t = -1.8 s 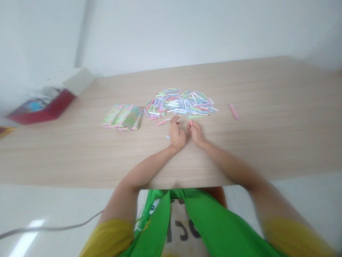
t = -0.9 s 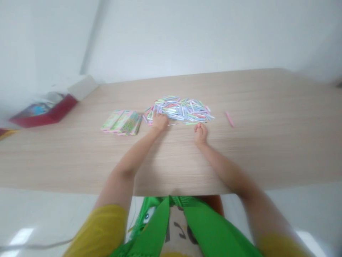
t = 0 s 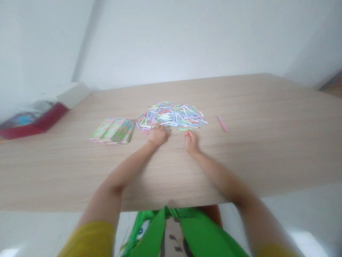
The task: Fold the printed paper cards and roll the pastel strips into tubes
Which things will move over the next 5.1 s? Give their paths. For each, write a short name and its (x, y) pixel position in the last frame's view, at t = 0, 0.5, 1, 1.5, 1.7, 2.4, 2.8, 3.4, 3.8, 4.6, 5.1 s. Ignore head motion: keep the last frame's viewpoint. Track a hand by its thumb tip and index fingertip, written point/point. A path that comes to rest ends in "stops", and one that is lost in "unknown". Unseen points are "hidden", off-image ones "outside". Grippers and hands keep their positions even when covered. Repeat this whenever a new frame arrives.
pink pen-like rolling tool: (188, 133) (188, 134) (187, 134) (188, 134) (187, 134) (180, 137) (180, 138) (185, 136) (186, 136) (180, 141) (178, 141)
white paper tube: hidden hidden hidden hidden hidden (170, 135) (172, 134) (186, 131) (186, 132) (174, 139) (173, 139)
pink paper tube: hidden hidden (149, 140) (145, 146) (146, 147) (147, 156) stops
blue paper tube: hidden (167, 131) (167, 131) (174, 133) (171, 133) (161, 136) (161, 136) (161, 136) (161, 136) hidden hidden
left hand: (165, 134)/(166, 131) (162, 134)/(163, 133) (164, 134)/(166, 135) (174, 135)/(173, 137) (168, 134)/(168, 132) (175, 134)/(173, 136) (178, 137)/(177, 136) (182, 145)/(177, 130) (178, 146)/(176, 137) (172, 136)/(171, 140) (173, 136)/(171, 140)
right hand: (187, 134)/(187, 138) (186, 133)/(187, 138) (186, 133)/(187, 139) (186, 133)/(187, 139) (186, 133)/(187, 139) (180, 138)/(179, 141) (181, 138)/(180, 140) (185, 136)/(185, 140) (184, 137)/(184, 141) (178, 140)/(177, 144) (179, 140)/(177, 143)

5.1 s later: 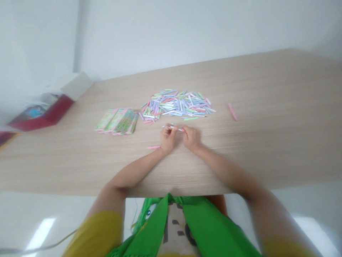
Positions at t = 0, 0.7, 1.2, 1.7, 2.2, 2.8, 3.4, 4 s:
pink pen-like rolling tool: (183, 131) (180, 131) (178, 134) (174, 139) (180, 138) (183, 131) (185, 129) (185, 128)
white paper tube: (178, 129) (175, 126) (174, 127) (176, 126) (176, 126) (179, 125) (182, 126) (183, 122)
left hand: (177, 126)/(175, 130) (176, 126)/(179, 128) (176, 123)/(173, 127) (179, 124)/(175, 128) (176, 121)/(172, 127) (180, 121)/(179, 128) (185, 126)/(184, 133) (171, 142)/(169, 143)
right hand: (183, 130)/(182, 133) (178, 131)/(179, 132) (174, 134)/(175, 138) (173, 130)/(173, 140) (175, 124)/(173, 133) (180, 124)/(181, 129) (186, 122)/(184, 138) (185, 121)/(183, 133)

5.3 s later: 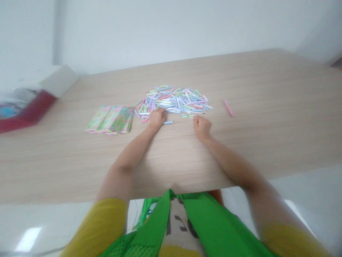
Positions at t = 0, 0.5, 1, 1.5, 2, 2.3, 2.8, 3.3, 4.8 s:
white paper tube: hidden hidden hidden hidden (188, 123) (183, 129) (185, 132) stops
left hand: (163, 114)/(166, 111) (171, 114)/(171, 115) (169, 115)/(170, 117) (167, 116)/(167, 116) (168, 116)/(171, 117) (173, 130)/(176, 129) (179, 133)/(180, 134) stops
right hand: (195, 115)/(194, 124) (193, 116)/(194, 123) (193, 117)/(194, 123) (194, 117)/(195, 123) (192, 119)/(193, 125) (185, 124)/(189, 130) (187, 127)/(192, 132) (189, 127)/(194, 133) (190, 127)/(194, 131)

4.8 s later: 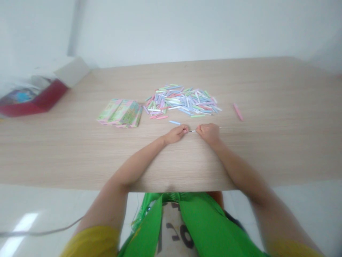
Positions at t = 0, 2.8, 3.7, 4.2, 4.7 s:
pink pen-like rolling tool: (197, 131) (196, 137) (194, 136) (193, 136) (200, 140)
left hand: (188, 131)/(187, 133) (197, 137)/(196, 135) (198, 133)/(196, 141) (197, 133)/(199, 131) (201, 136)/(201, 140)
right hand: (198, 126)/(200, 131) (205, 125)/(187, 126) unknown

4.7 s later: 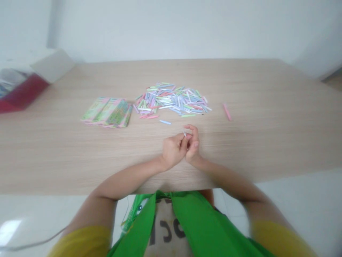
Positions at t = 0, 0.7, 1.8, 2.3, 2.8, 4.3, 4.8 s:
pink pen-like rolling tool: (188, 141) (199, 130) (187, 133) (187, 131) (186, 130) (200, 123) (204, 123)
white paper tube: (185, 135) (203, 124) (193, 122) (194, 120) (191, 121) (201, 119) (206, 118)
left hand: (189, 137)/(189, 140) (183, 137)/(185, 128) (187, 140)/(185, 138) (183, 138)/(187, 136) (183, 137)/(186, 134) (145, 115)/(147, 112) (138, 114)/(140, 113)
right hand: (194, 141)/(184, 128) (200, 127)/(192, 137) (187, 122)/(193, 129) (189, 123)/(192, 129) (193, 129)/(184, 124) (198, 124)/(196, 125) (202, 124)/(200, 124)

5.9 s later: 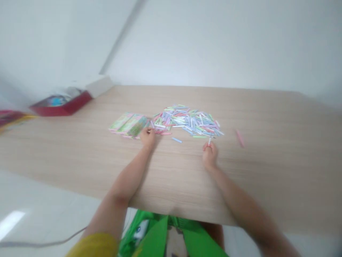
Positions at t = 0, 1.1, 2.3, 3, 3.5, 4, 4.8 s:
pink pen-like rolling tool: (208, 146) hidden (204, 147) (202, 149) (202, 149) (202, 147) (196, 150)
white paper tube: (209, 142) hidden (204, 142) (201, 144) (200, 144) (200, 143) (191, 150)
left hand: (152, 130)/(154, 130) (155, 131)/(156, 132) (161, 112)/(163, 113) (182, 114)/(180, 115) unknown

